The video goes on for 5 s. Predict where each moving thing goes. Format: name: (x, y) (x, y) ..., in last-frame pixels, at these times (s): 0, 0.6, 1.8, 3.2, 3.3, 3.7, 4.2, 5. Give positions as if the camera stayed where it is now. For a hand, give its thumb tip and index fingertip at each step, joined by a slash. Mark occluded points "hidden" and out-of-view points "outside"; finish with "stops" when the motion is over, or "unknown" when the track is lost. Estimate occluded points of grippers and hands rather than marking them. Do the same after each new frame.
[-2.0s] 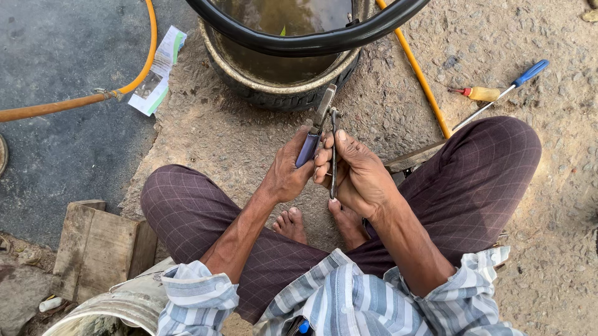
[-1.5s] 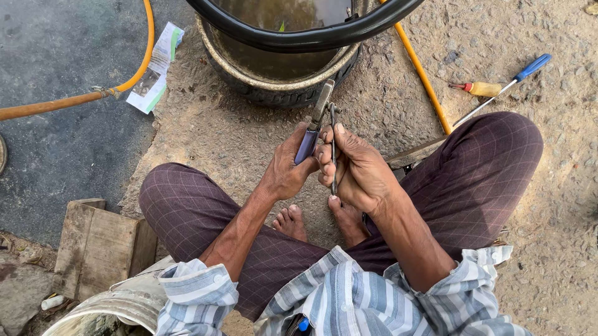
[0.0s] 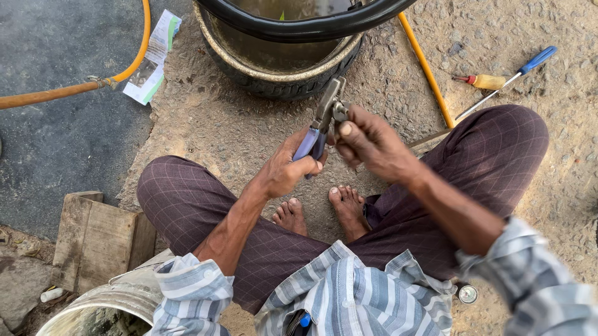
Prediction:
purple-handled pliers: (319, 126) (335, 123) (329, 124) (321, 110) (320, 112) (324, 114) (328, 116) (304, 112)
dark open-ended wrench: (348, 138) (387, 75) (390, 111) (382, 104) (377, 108) (369, 110) (371, 109) (365, 112)
small metal bolt with nut: (339, 105) (363, 103) (359, 107) (363, 80) (355, 86) (347, 91) (348, 96) (319, 86)
left hand: (316, 168)/(329, 145) (330, 165)/(333, 149) (333, 150)/(318, 128) (323, 138)/(321, 117) (324, 139)/(322, 119) (324, 139)/(319, 117) (326, 141)/(318, 124) (323, 139)/(320, 133)
right hand: (346, 126)/(344, 140) (400, 94)/(394, 88) (364, 109)/(363, 116) (374, 84)/(356, 98) (368, 87)/(351, 102) (357, 93)/(342, 109) (356, 96)/(350, 114) (351, 108)/(354, 116)

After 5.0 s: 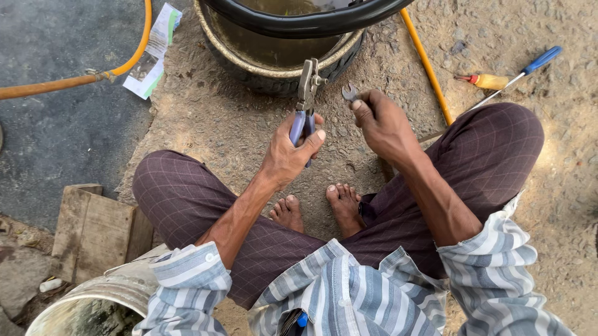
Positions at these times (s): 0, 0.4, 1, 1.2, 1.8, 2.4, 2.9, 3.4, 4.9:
purple-handled pliers: (305, 106) (311, 116) (314, 117) (314, 116) (313, 116) (324, 124) (327, 136) (318, 125) (325, 133)
dark open-ended wrench: (366, 107) (350, 121) (343, 131) (342, 129) (345, 122) (382, 95) (384, 109) (377, 89) (377, 107)
small metal bolt with nut: (320, 80) (331, 95) (334, 93) (334, 92) (333, 92) (352, 109) (360, 128) (351, 110) (352, 120)
left hand: (323, 134)/(320, 128) (330, 144)/(324, 139) (329, 144)/(328, 132) (329, 144)/(329, 129) (330, 143)/(327, 134) (329, 148)/(324, 144) (323, 153)/(326, 140) (314, 140)/(311, 131) (332, 152)/(327, 146)
right hand: (352, 103)/(355, 112) (344, 109)/(336, 126) (342, 112)/(332, 128) (344, 111)/(332, 127) (341, 108)/(331, 124) (373, 96)/(369, 106) (380, 124)/(394, 121) (373, 102)/(396, 95) (385, 104)/(370, 106)

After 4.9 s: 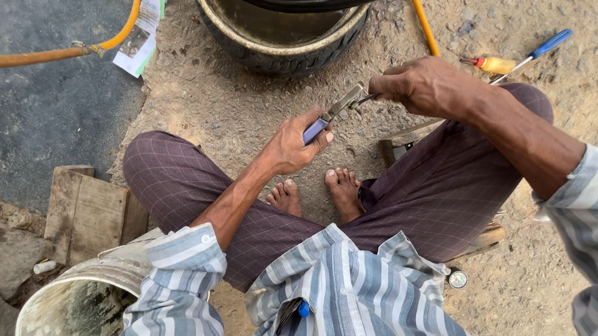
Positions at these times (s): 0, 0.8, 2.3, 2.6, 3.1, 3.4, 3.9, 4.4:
purple-handled pliers: (327, 118) (318, 97) (313, 91) (299, 82) (315, 95) (296, 80) (311, 90) (295, 76)
dark open-ended wrench: (382, 91) (387, 98) (355, 42) (321, 96) (366, 43) (324, 96) (367, 35) (359, 91)
small metal bolt with nut: (355, 105) (345, 82) hidden (321, 60) (341, 78) (318, 58) (318, 55) (318, 52)
left hand: (334, 138)/(328, 131) (307, 114)/(300, 97) (302, 112)/(298, 105) (292, 105)/(290, 99) (308, 115)/(306, 113) (291, 104)/(283, 98) (295, 115)/(294, 102) (292, 98)/(283, 83)
right hand: (391, 88)/(374, 90) (371, 119)/(371, 125) (373, 4)/(388, 5) (321, 110)/(330, 127) (380, 9)/(376, 18) (332, 117)/(343, 112) (391, 12)/(383, 12) (369, 99)/(364, 86)

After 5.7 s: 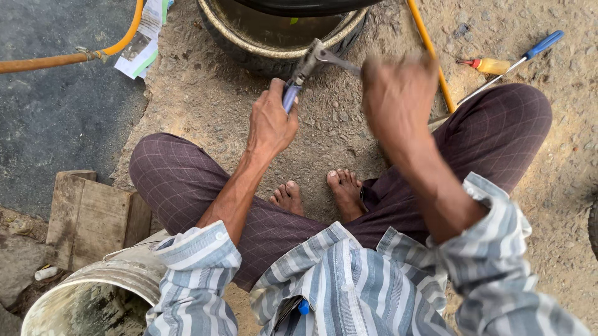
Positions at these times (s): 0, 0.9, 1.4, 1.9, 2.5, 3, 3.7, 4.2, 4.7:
purple-handled pliers: (298, 80) (318, 97) (320, 100) (318, 99) (321, 98) (319, 103) (308, 90) (312, 91) (313, 91)
dark open-ended wrench: (356, 69) (374, 84) (380, 85) (370, 86) (365, 85) (361, 90) (378, 100) (375, 95) (366, 97)
small metal bolt with nut: (323, 54) (349, 82) (351, 84) (347, 90) (347, 84) (348, 86) (337, 73) (346, 76) (341, 74)
left hand: (292, 101)/(286, 93) (317, 111)/(312, 97) (317, 113)/(313, 101) (318, 114)/(312, 100) (319, 115)/(315, 106) (318, 117)/(314, 106) (306, 108)/(297, 96) (308, 114)/(299, 90) (307, 113)/(300, 92)
right hand: (371, 69)/(379, 83) (347, 93)/(357, 84) (353, 77)/(353, 86) (349, 82)/(352, 88) (348, 80)/(349, 95) (357, 78)/(348, 102) (374, 108)/(372, 90) (375, 94)/(370, 84) (365, 90)/(360, 82)

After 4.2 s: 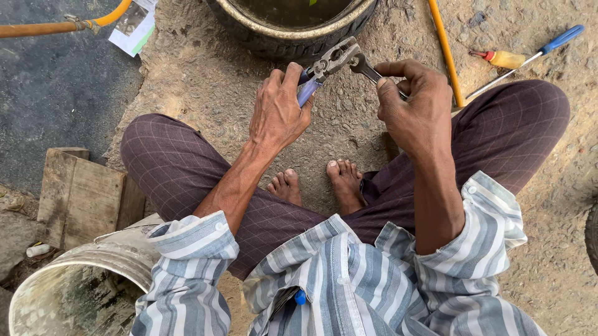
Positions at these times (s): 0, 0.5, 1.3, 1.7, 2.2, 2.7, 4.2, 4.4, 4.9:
dark open-ended wrench: (384, 82) (375, 84) (391, 39) (342, 68) (335, 88) (377, 60) (404, 62) (402, 70) (394, 71)
small metal bolt with nut: (353, 61) (348, 58) (341, 48) (338, 43) (336, 44) (341, 56) (343, 48) (351, 51) (357, 59)
left hand: (311, 99)/(302, 73) (310, 99)/(303, 75) (304, 98)/(297, 82) (302, 95)/(302, 84) (301, 94)/(294, 78) (299, 94)/(292, 80) (304, 91)/(298, 78) (304, 92)/(298, 66) (308, 96)/(304, 68)
right hand: (384, 81)/(379, 70) (374, 76)/(369, 67) (413, 23)/(413, 38) (333, 75)/(343, 63) (333, 110)/(342, 119) (401, 57)/(404, 55) (401, 68)/(404, 78) (407, 72)/(399, 66) (408, 65)/(393, 65)

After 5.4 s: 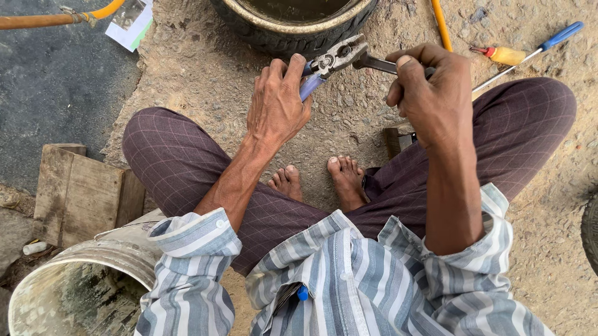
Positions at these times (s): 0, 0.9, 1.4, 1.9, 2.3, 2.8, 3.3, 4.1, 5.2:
purple-handled pliers: (320, 69) (311, 67) (327, 76) (314, 70) (318, 65) (329, 83) (309, 67) (318, 61) (322, 70)
dark open-ended wrench: (393, 67) (378, 56) (376, 52) (373, 81) (342, 86) (388, 36) (358, 78) (365, 52) (383, 94)
small metal bolt with nut: (355, 55) (343, 54) (361, 60) (343, 58) (346, 44) (365, 71) (340, 50) (346, 25) (348, 35)
left hand: (310, 94)/(304, 66) (302, 91)/(292, 72) (311, 104)/(316, 94) (301, 93)/(294, 77) (307, 96)/(307, 85) (311, 102)/(315, 93) (303, 93)/(294, 75) (317, 98)/(322, 91) (330, 100)/(333, 98)
right hand: (408, 60)/(393, 61) (404, 53)/(410, 52) (377, 37)/(374, 35) (380, 87)/(399, 93) (331, 106)/(325, 108) (402, 16)/(403, 27) (359, 84)/(373, 106) (363, 52)/(359, 55) (384, 100)/(370, 104)

